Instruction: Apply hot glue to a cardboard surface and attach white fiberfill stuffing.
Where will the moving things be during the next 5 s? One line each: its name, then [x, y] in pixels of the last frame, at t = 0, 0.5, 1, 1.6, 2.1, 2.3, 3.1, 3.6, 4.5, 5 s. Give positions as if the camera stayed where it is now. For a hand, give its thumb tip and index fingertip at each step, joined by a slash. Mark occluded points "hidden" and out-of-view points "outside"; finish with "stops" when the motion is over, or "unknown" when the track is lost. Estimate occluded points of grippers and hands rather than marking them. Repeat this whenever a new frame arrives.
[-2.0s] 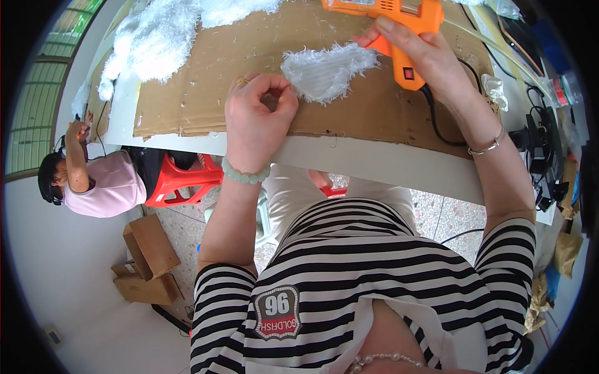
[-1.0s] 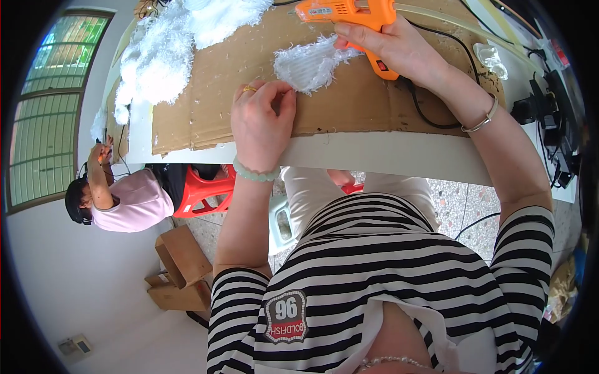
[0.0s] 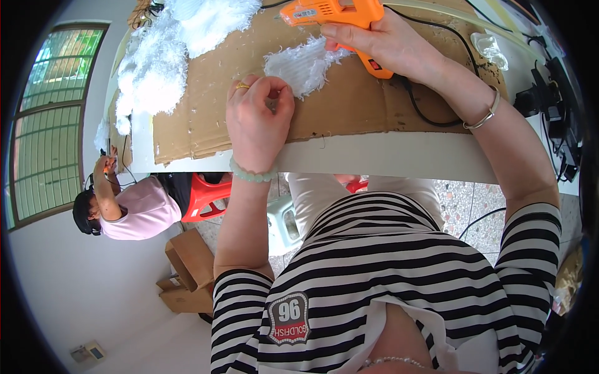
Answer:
orange hot glue gun: [350, 17] [349, 17] [348, 17] [349, 15] [348, 12] [346, 12] [347, 12] [349, 10] [353, 2] outside
left hand: [282, 90]/[281, 93] [265, 88]/[259, 79] [289, 96]/[291, 87] [229, 67]/[230, 68] [300, 109]/[290, 89] [304, 97]/[290, 74] [269, 82]/[257, 64] [236, 55]/[233, 44] [271, 41]/[272, 32] [274, 48]/[290, 24]
right hand: [326, 34]/[317, 26] [326, 30]/[313, 17] [327, 32]/[316, 23] [325, 28]/[312, 15] [331, 31]/[323, 29] [331, 29]/[322, 27] [333, 30]/[325, 28] [333, 27]/[325, 26] [336, 13]/[328, 21] [339, 8]/[331, 19]

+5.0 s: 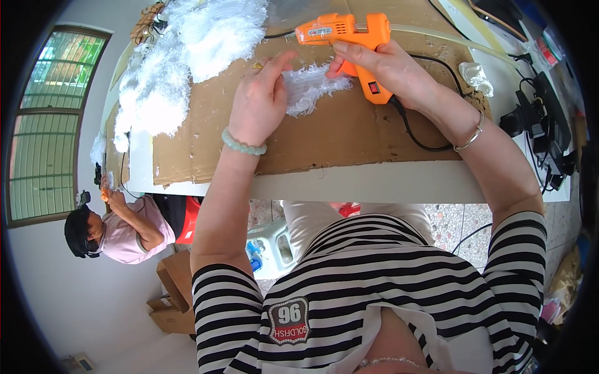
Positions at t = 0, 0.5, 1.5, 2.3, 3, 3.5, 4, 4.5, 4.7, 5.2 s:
orange hot glue gun: [356, 36] [356, 35] [359, 28] [397, 14] [386, 8] [384, 4] [387, 6] [387, 12] stops
white fluffy fabric piece: [307, 88] [307, 88] [305, 103] [313, 96] [310, 99] [298, 101] [122, 130] [118, 109] hidden hidden
left hand: [277, 79]/[294, 57] [263, 81]/[276, 56] [275, 97]/[277, 71] [301, 91]/[294, 60] [324, 91]/[303, 80] [304, 83]/[299, 75] [104, 139]/[105, 137] [103, 108]/[105, 107] [141, 89]/[140, 89] [100, 82]/[106, 70]
right hand: [341, 45]/[332, 55] [339, 47]/[332, 58] [346, 31]/[329, 46] [378, 1]/[365, 15] [380, 8]/[364, 27] [384, 6]/[366, 24] [392, 7]/[374, 24] [395, 12]/[381, 28] stops

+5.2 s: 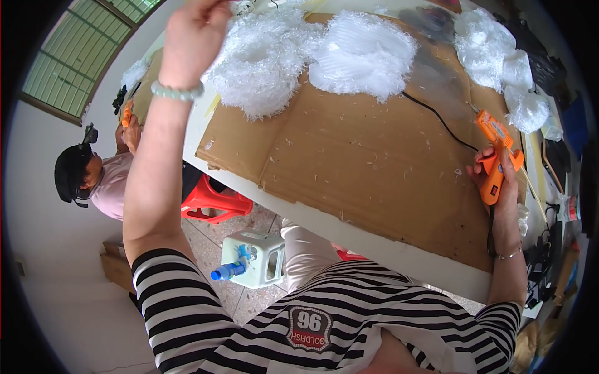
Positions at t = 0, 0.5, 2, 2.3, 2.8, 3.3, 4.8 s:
orange hot glue gun: [499, 143] [499, 134] [501, 145] [504, 152] [451, 212] [421, 214] [324, 165]
left hand: [218, 6]/outside outside/[466, 349] outside [428, 304]/[447, 287] [429, 263]/[432, 226] [419, 252]/[430, 216] [337, 200]/[344, 171]
right hand: [506, 150]/[489, 152] [498, 137]/[481, 140] [500, 144]/[482, 149] [502, 153]/[482, 156] [440, 238]/[430, 220] [437, 272]/[438, 222] [475, 369]/[477, 370]

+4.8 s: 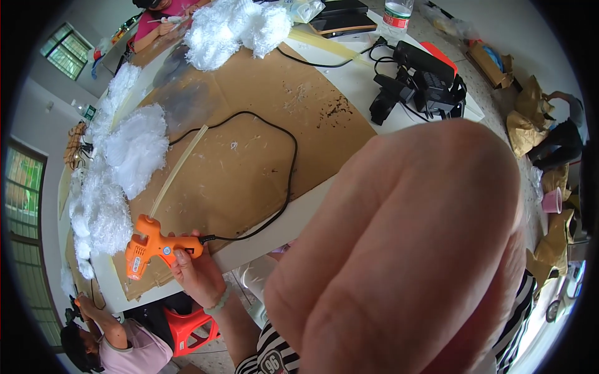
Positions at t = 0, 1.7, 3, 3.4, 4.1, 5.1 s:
orange hot glue gun: [153, 245] [157, 242] [153, 228] [153, 240] [154, 222] [154, 235]
crumpled white tissue: hidden hidden hidden hidden [199, 317] [182, 200]
left hand: [177, 256]/[173, 235] [184, 252]/[175, 233] [179, 238]/[177, 227] [177, 239]/[174, 226] [182, 229]/[183, 223] [182, 241]/[178, 229]
right hand: [321, 301]/[284, 311] [325, 347]/outside [370, 254]/[336, 268] [330, 240]/[295, 240] [223, 292]/[200, 296] [195, 176]/[185, 177]

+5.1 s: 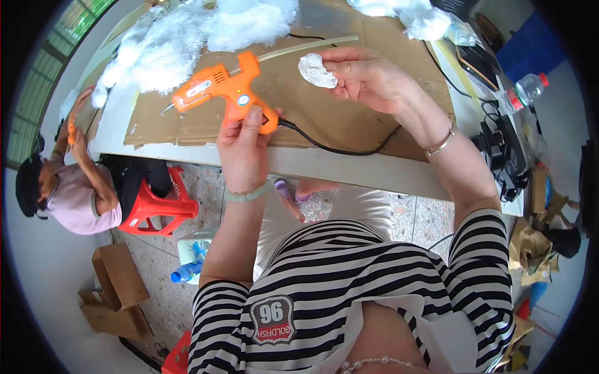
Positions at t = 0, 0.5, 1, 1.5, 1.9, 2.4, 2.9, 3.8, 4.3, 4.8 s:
orange hot glue gun: [230, 86] [228, 89] [274, 116] [268, 117] [268, 97] [269, 72] [253, 77] [241, 93] [240, 97] [241, 92]
crumpled white tissue: [316, 71] [362, 112] [306, 186] hidden hidden hidden hidden hidden hidden hidden
plastic tissue pack: [461, 33] [461, 33] [461, 33] [461, 33] [461, 33] [461, 33] [461, 33] [461, 33] [458, 21] [477, 27]
left hand: [255, 110]/[258, 99] [248, 102]/[257, 95] [251, 96]/[260, 89] [253, 95]/[260, 87] [254, 95]/[261, 90] [286, 104]/[285, 97] [277, 104]/[277, 96] [259, 120]/[259, 103] stops
right hand: [331, 67]/[311, 62] [365, 106]/[351, 109] [317, 190]/[308, 184] [330, 215]/[324, 209] [323, 213]/[315, 206] [349, 211]/[346, 209] [350, 218]/[336, 212] [470, 26]/[468, 23] [474, 18]/[475, 18] [500, 12]/[496, 11]

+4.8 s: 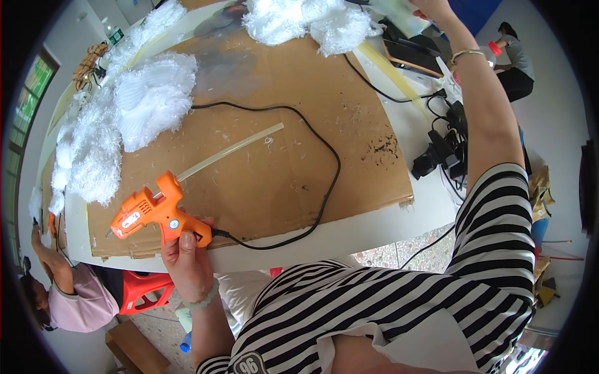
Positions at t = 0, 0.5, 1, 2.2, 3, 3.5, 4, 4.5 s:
plastic tissue pack: [402, 17] [419, 47] [393, 79] [403, 84] [384, 8] outside [380, 15] [380, 15]
white tissue sheet: hidden [424, 24] [423, 54] [436, 124] [393, 22] [396, 26] [397, 4] outside
left hand: [187, 238]/[181, 213] [187, 236]/[183, 210] [187, 233]/[185, 210] [183, 234]/[179, 210] [189, 242]/[182, 216] [192, 237]/[185, 211] [187, 231]/[183, 209] [196, 227]/[193, 210]
right hand: outside [435, 14]/[431, 16] [435, 18]/[432, 21] [430, 81]/[436, 73] [407, 3]/[408, 8] [409, 4]/[416, 5] [431, 5]/[428, 2] outside

